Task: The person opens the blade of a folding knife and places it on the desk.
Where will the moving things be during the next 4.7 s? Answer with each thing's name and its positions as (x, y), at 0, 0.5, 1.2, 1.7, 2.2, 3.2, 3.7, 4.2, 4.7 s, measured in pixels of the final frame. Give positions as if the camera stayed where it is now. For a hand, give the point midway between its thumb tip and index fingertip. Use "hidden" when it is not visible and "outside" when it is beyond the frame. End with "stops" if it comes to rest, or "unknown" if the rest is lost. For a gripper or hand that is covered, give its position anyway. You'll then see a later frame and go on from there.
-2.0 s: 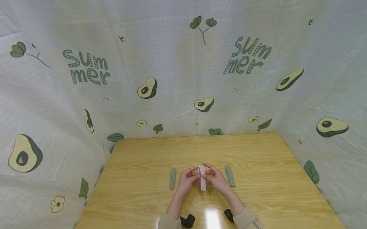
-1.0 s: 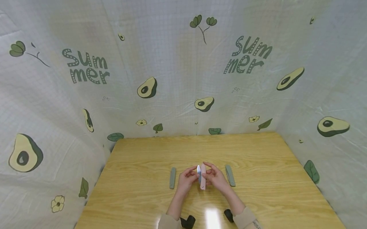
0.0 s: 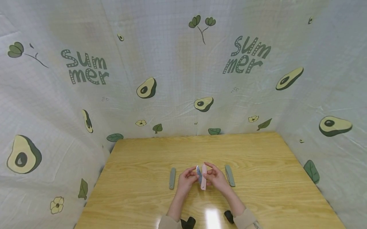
left hand: (199, 174) (198, 174) (198, 173) (197, 173) (196, 173) (193, 173) (192, 173) stops
right hand: (206, 171) (207, 171) (208, 170) (209, 170) (210, 171) (211, 171) (212, 171) stops

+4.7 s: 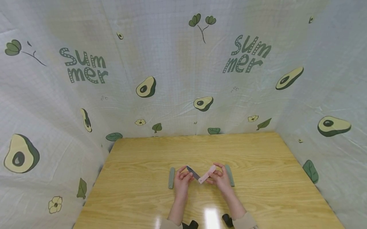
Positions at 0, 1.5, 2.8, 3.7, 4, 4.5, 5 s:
pink folding knife: (207, 174) (208, 173) (207, 171) (206, 170) (206, 168) stops

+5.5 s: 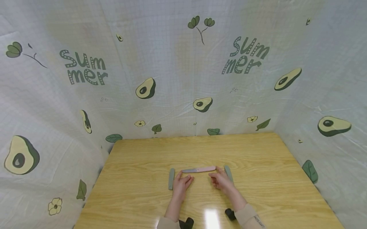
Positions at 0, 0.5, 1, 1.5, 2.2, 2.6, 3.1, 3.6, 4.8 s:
green folding knife: (171, 179) (171, 179) (171, 179) (171, 179) (173, 181) (179, 179) (191, 178) (198, 178) (199, 179)
left hand: (185, 177) (183, 177) (164, 179) (164, 181) (169, 181) (176, 178) (189, 175) (197, 174) (195, 175)
right hand: (215, 173) (211, 174) (184, 183) (178, 180) (179, 178) (181, 175) (191, 172) (198, 170) (200, 171)

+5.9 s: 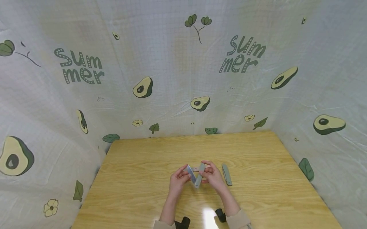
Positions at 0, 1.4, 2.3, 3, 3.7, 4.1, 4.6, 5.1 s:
left hand: (190, 173) (186, 172) (184, 173) (182, 174) (181, 176) stops
right hand: (202, 169) (208, 171) (210, 170) (212, 170) (213, 171) stops

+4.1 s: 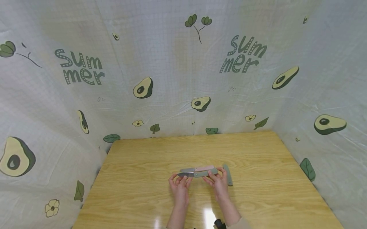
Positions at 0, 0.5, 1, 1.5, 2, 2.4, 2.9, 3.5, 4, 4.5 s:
left hand: (181, 178) (181, 179) (180, 178) (179, 180) (180, 185) (181, 185) (202, 179) (225, 174) (228, 175) (228, 176)
right hand: (215, 172) (215, 173) (215, 174) (212, 179) (212, 183) (213, 183) (227, 174) (244, 173) (240, 173) (236, 175)

